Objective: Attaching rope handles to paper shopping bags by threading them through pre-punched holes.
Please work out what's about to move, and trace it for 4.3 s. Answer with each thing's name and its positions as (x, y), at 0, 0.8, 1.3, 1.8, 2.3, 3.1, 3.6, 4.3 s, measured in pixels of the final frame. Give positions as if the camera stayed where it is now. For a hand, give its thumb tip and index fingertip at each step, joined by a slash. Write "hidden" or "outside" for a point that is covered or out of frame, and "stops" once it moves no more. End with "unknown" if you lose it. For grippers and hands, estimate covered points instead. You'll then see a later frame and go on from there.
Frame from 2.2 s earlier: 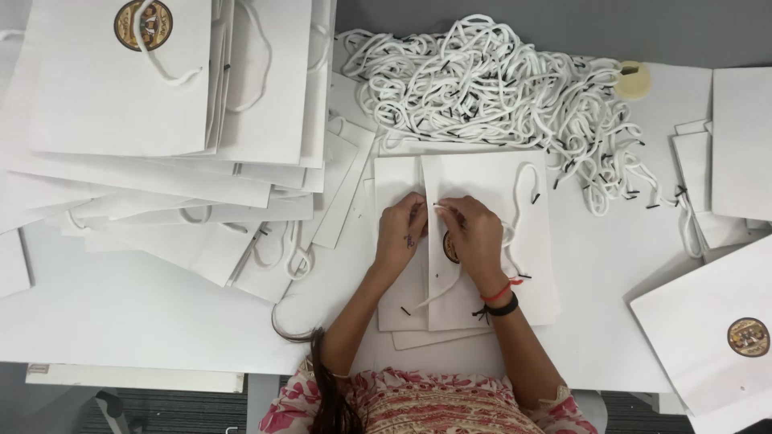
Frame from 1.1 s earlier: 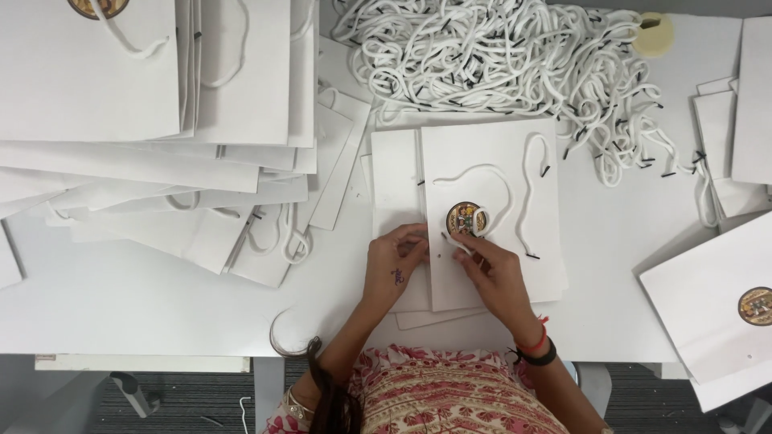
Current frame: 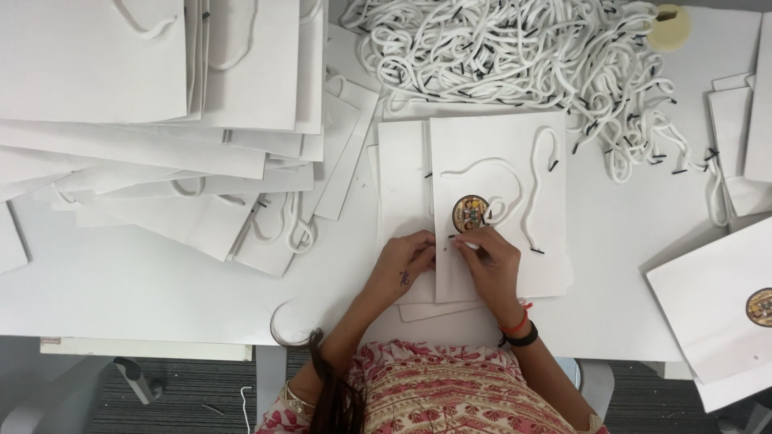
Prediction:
white paper bag with round logo: (497, 207) (497, 206) (497, 207) (499, 208) (500, 207) (494, 198) (485, 200) (469, 198)
white rope handle with black tips: (492, 215) (493, 214) (483, 218) (487, 216) (492, 213) (512, 207) (512, 207) (562, 192)
left hand: (434, 249)/(439, 248) (438, 256)/(439, 242) (433, 250)/(440, 243) (436, 245)/(438, 249) (441, 245)/(432, 248) (432, 232)/(466, 207) (507, 236)/(512, 236) (470, 269)/(482, 258)
right hand: (458, 241)/(458, 234) (467, 248)/(458, 239) (456, 251)/(450, 242) (455, 247)/(453, 240) (452, 245)/(459, 235) (522, 179)/(527, 154) (539, 179)/(528, 155) (590, 150)/(577, 140)

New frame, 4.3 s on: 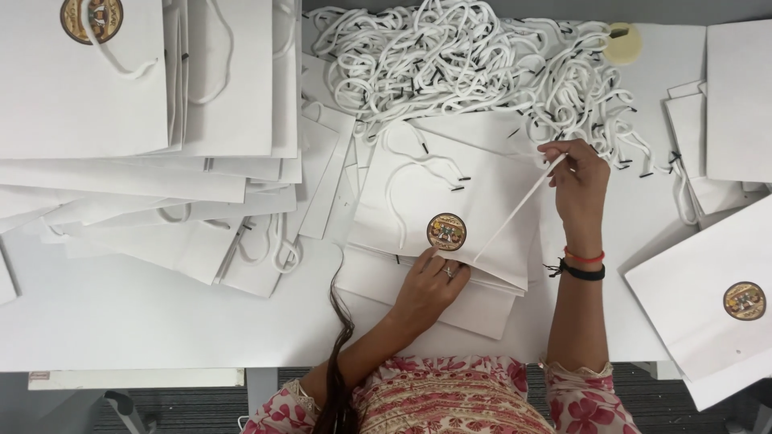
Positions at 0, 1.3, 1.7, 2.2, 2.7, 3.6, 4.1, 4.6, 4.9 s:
white rope handle with black tips: (525, 201) (513, 202) (516, 201) (511, 210) (508, 216) (510, 216) (510, 215) (532, 221) (532, 221)
left hand: (452, 280)/(462, 268) (466, 322)/(470, 275) (469, 295)/(462, 276) (448, 271)/(437, 268) (448, 273)/(449, 269) (444, 279)/(443, 269) (442, 279)/(433, 267) (447, 276)/(432, 258) (449, 282)/(439, 263)
right hand: (558, 160)/(544, 150) (481, 258)/(476, 256) (476, 267)/(472, 260) (460, 259)/(459, 261) (460, 270)/(460, 267) (459, 275)/(454, 268) (461, 270)/(459, 268) (477, 209)/(471, 190) (459, 202)/(457, 198)

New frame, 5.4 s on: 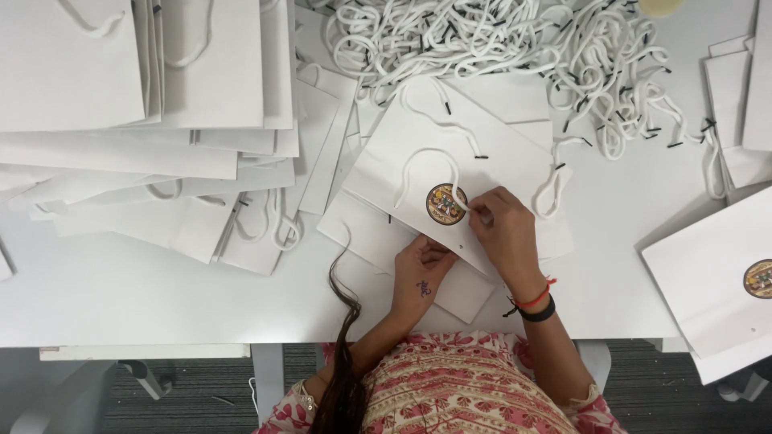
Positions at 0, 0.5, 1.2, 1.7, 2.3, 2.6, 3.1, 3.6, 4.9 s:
white rope handle with black tips: (437, 151) (446, 173) (452, 173) (447, 178) (431, 165) stops
white rope handle with black tips: (549, 197) (549, 197) (549, 197) (549, 197) (549, 197) (549, 197) (549, 197) (549, 197) (544, 165)
left hand: (456, 253)/(452, 246) (456, 252)/(457, 246) (456, 249)/(458, 243) (455, 251)/(455, 250) (455, 262)/(454, 253) (419, 247)/(431, 231) (431, 185)/(425, 181) (420, 176)/(435, 149) (488, 162)/(490, 160)
right hand: (473, 213)/(473, 205) (472, 240)/(466, 237) (474, 241)/(466, 236) (465, 254)/(464, 236) (455, 273)/(462, 227) (480, 240)/(476, 221) (521, 174)/(518, 166) (484, 170)/(494, 142) (512, 192)/(509, 179)

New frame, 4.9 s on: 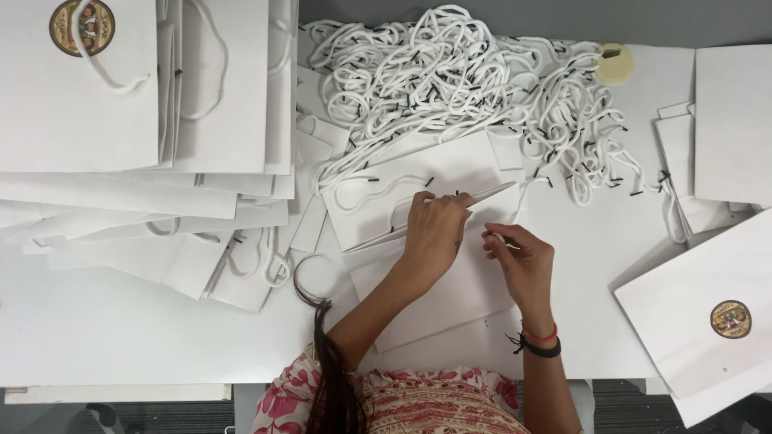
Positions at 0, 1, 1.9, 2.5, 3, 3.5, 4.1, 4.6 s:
white paper bag with round logo: (434, 235) (436, 236) (420, 244) (424, 241) stops
white rope handle with black tips: (516, 215) (520, 209) (472, 275) (478, 266) (460, 246) (472, 250) (457, 250) (453, 254)
left hand: (467, 210)/(469, 207) (473, 216)/(467, 219) (401, 269)/(408, 264) (380, 243)/(381, 251) (381, 245)/(384, 250) (381, 240)/(380, 250) (392, 254)/(399, 255) (398, 254)/(397, 251)
right hand: (491, 237)/(487, 225) (475, 226)/(477, 223) (467, 269)/(452, 292) (482, 269)/(503, 272) (423, 277)/(407, 268) (433, 272)/(433, 252) (406, 264)/(407, 258) (405, 266)/(412, 270)

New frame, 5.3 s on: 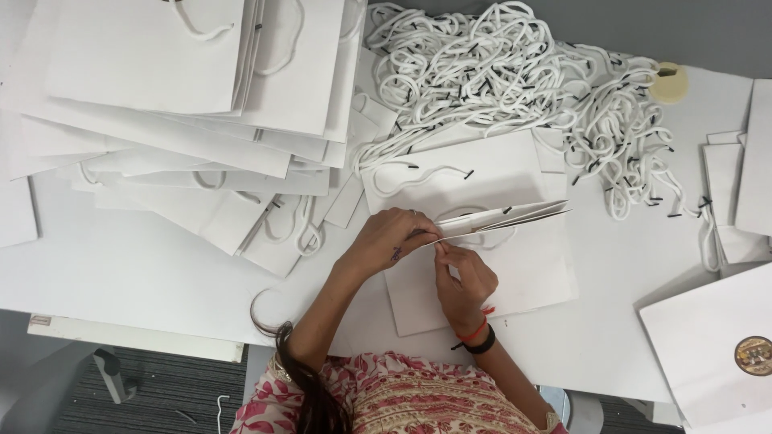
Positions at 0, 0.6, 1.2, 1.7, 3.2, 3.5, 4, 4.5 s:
white paper bag with round logo: (464, 225) (464, 227) (464, 232) (464, 246) (670, 249) (543, 222) (375, 104) (189, 35)
white rope handle with black tips: (492, 246) (492, 246) (447, 261) (459, 346) (166, 93) stops
left hand: (437, 237)/(435, 236) (436, 238)/(430, 240) (435, 237)/(431, 242) (426, 255)/(438, 241) (443, 249)/(441, 235) (430, 319)/(466, 258) (395, 234)/(397, 217) (411, 224)/(427, 218)
right hand: (437, 245)/(446, 256) (437, 257)/(448, 250) (421, 269)/(435, 274) (457, 371)/(455, 360) outside (657, 270)/(648, 241) (541, 244)/(515, 219) (468, 243)/(473, 220)

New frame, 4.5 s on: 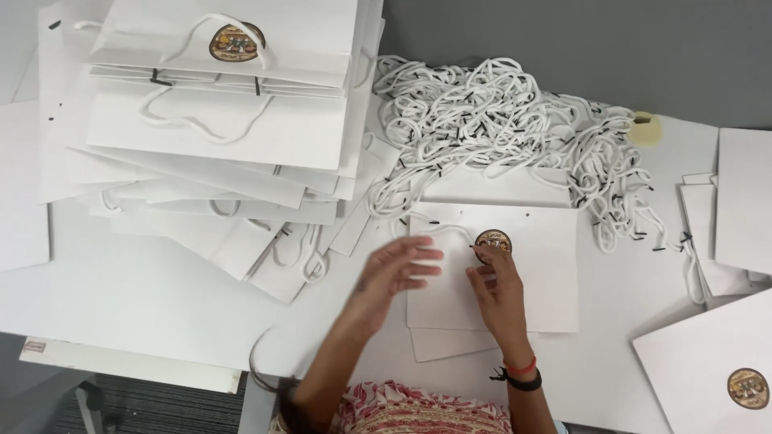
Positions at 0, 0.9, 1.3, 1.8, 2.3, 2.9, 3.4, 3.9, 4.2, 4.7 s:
white rope handle with black tips: (432, 229) (408, 231) (471, 258) (550, 286) (495, 283) (502, 285) (502, 284) (507, 276) (481, 291) (549, 246)
white paper bag with round logo: (495, 269) (502, 264) (513, 270) (491, 296) (473, 301) (476, 299) (478, 300) (493, 289) (488, 292) (499, 296)
left hand: (416, 249)/(431, 245) (469, 227)/(474, 200) (464, 240)/(468, 223) (437, 272)/(436, 245) (486, 237)/(493, 237) (486, 247)/(489, 249) (487, 251)/(488, 252) (469, 247)/(467, 242) (438, 277)/(450, 255) (434, 272)/(423, 262)
right hand: (469, 269)/(473, 249) (462, 278)/(471, 249) (490, 271)/(490, 267) (584, 272)/(583, 255) (500, 255)/(505, 244) (495, 257)/(497, 251) (489, 255)/(498, 250) (502, 268)/(509, 268) (483, 297)/(482, 291) (547, 272)/(566, 245)

